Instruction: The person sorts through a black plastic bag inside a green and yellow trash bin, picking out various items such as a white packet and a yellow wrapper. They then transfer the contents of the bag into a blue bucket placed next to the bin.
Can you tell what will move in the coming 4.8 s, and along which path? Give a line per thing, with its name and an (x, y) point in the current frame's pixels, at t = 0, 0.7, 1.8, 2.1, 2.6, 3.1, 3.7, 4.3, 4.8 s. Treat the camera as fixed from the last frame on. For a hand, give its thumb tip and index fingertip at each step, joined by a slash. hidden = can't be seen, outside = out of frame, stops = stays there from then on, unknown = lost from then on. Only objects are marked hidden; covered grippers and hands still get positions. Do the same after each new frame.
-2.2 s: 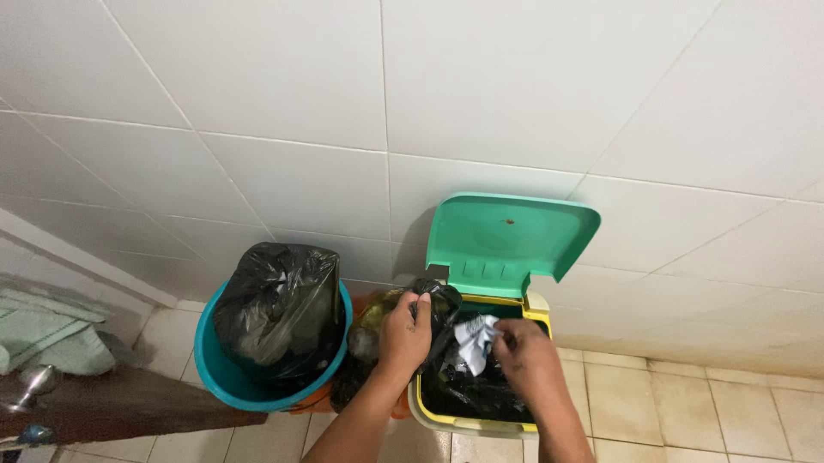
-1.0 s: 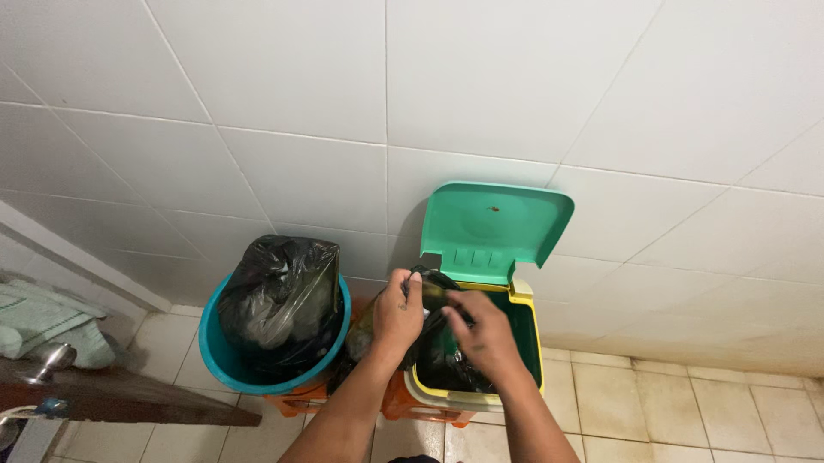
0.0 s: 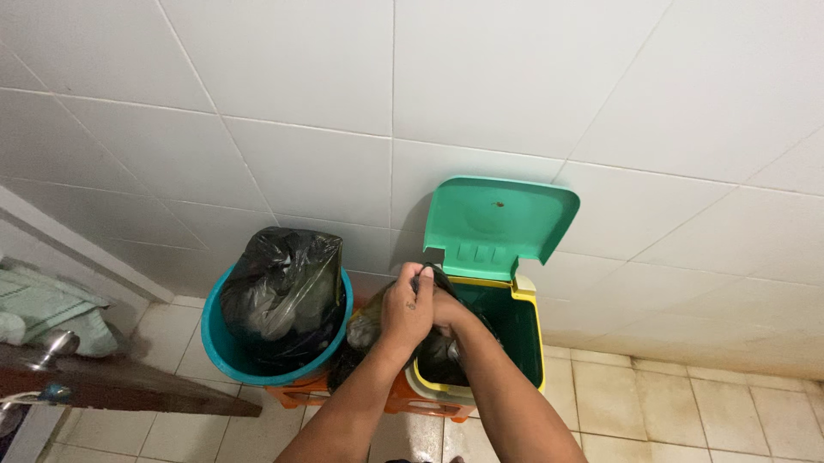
thin black plastic bag with yellowish trash: (380, 327) (378, 323) (379, 318) (380, 314) (378, 311) (378, 307) (379, 313) (382, 327) (377, 326)
black and silver sachet: hidden hidden hidden hidden hidden hidden hidden (473, 314) (431, 292)
right hand: (405, 304)/(405, 304) (414, 310)/(403, 310) (426, 366)/(419, 357) (466, 360)/(467, 358) (452, 357)/(453, 358) (437, 367)/(441, 362) (463, 364)/(469, 358) (501, 326)/(501, 321) (432, 298)/(428, 293)

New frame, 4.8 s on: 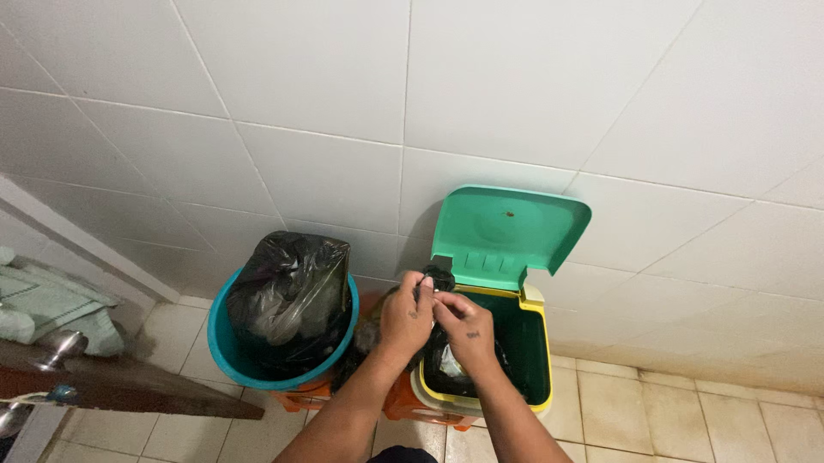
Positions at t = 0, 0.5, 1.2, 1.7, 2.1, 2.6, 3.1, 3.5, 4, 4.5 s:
right hand: (436, 304)/(432, 299) (406, 328)/(404, 315) (441, 321)/(437, 316) (463, 340)/(489, 297) (459, 344)/(475, 322) (440, 370)/(446, 368) (434, 378)/(437, 376) (444, 366)/(444, 361) (471, 349)/(473, 344) (420, 320)/(422, 313)

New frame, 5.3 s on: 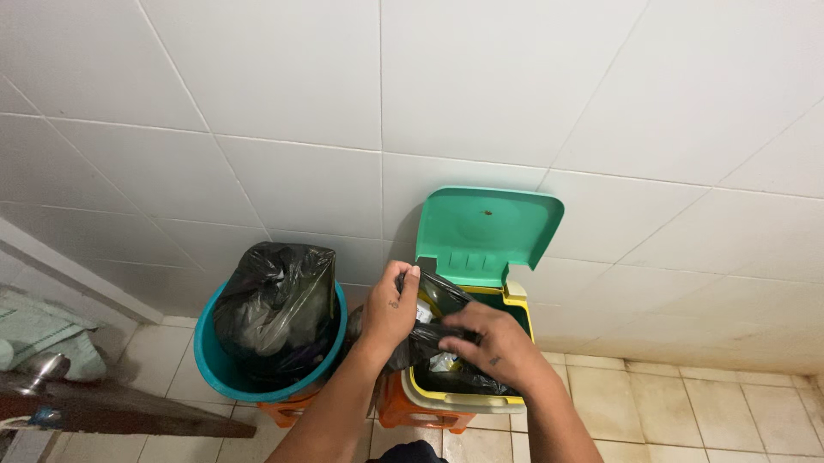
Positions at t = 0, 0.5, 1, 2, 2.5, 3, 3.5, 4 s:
thin black plastic bag with yellowish trash: (403, 332) (398, 334) (405, 335) (413, 315) (397, 326) (389, 332) stops
left hand: (414, 271)/(411, 276) (428, 283)/(420, 285) (444, 297)/(437, 308) (420, 277)/(410, 298) (417, 289)/(409, 305) stops
right hand: (444, 343)/(447, 325) (447, 344)/(456, 295) (445, 364)/(456, 276) (474, 324)/(505, 283) (462, 321)/(478, 289) (436, 330)/(437, 325) (437, 332)/(462, 293) (437, 336)/(462, 296)

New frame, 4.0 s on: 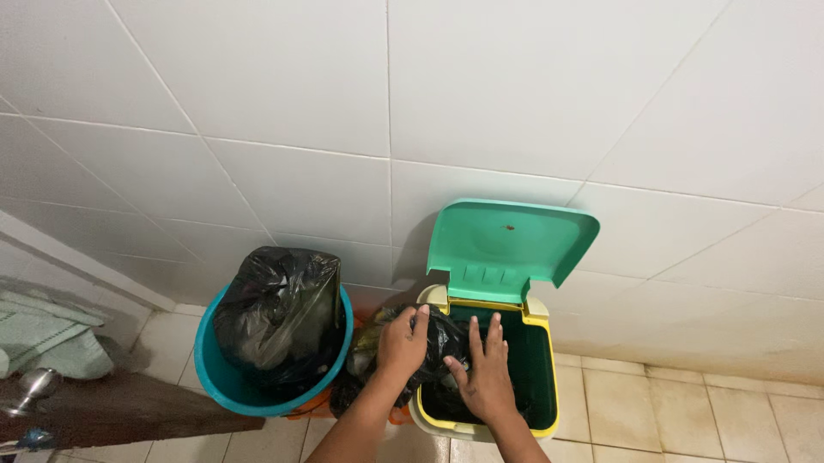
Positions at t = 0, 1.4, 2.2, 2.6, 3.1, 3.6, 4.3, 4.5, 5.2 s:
clear plastic wrapper with yellow label: hidden hidden hidden hidden hidden hidden (451, 370) (460, 369) (504, 353)
right hand: (447, 359)/(477, 316) (440, 362)/(466, 318) (442, 363)/(464, 315) (459, 371)/(460, 371) (427, 352)/(427, 351) (439, 355)/(437, 350) (480, 359)/(477, 345) (475, 362)/(488, 347) (529, 350)/(537, 333)

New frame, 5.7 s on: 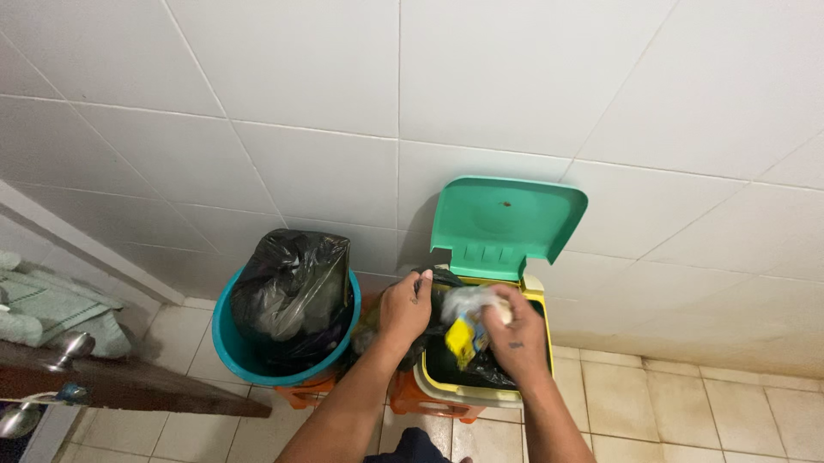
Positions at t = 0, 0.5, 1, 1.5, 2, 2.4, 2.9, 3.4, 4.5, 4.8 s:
thin black plastic bag with yellowish trash: (395, 324) (394, 323) (401, 350) (383, 311) (387, 324) (393, 320) (407, 320) (405, 323) (391, 319) (392, 316)
clear plastic wrapper with yellow label: (467, 319) (454, 312) hidden hidden hidden hidden (419, 308) hidden hidden hidden
left hand: (429, 272)/(421, 288) (452, 292)/(441, 304) (445, 274)/(442, 276) (448, 270)/(442, 279) (425, 261)/(418, 279) (417, 262)/(409, 279) (409, 261)/(404, 281) (428, 272)/(417, 285) (448, 285)/(437, 295) (451, 285)/(439, 295)
right hand: (484, 312)/(486, 294) (461, 292)/(452, 288) (423, 324)/(426, 320) (420, 296)/(411, 298) (405, 316)/(405, 316) (438, 306)/(434, 304) (486, 326)/(503, 309) (470, 330)/(494, 294) (462, 356)/(463, 352) (457, 354)/(457, 351)

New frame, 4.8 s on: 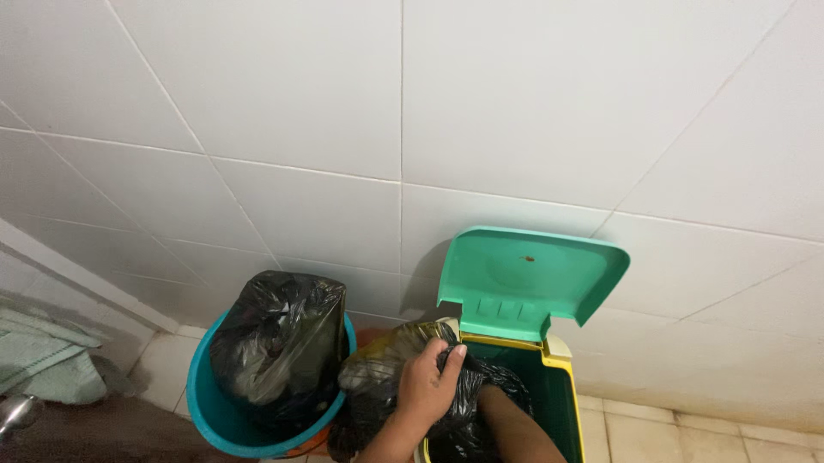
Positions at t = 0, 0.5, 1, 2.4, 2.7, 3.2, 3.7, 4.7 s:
thin black plastic bag with yellowish trash: (391, 382) (391, 378) (402, 380) (386, 402) (375, 410) (386, 432) (422, 412) (420, 421)
black plastic scrap: hidden hidden hidden (479, 360) (453, 380) hidden hidden hidden
left hand: (463, 347)/(449, 356) (457, 346)/(446, 354) (453, 343)/(442, 354) (443, 341)/(434, 347) (457, 354)/(448, 354) (453, 353)/(444, 357) (436, 338)/(428, 342) (433, 335)/(427, 345)
right hand: (470, 408)/(469, 403) (463, 412)/(462, 405) (459, 398)/(455, 384) (505, 390)/(507, 359) (439, 394)/(432, 377) (418, 366)/(424, 360) (459, 409)/(481, 398) (416, 406)/(411, 394)

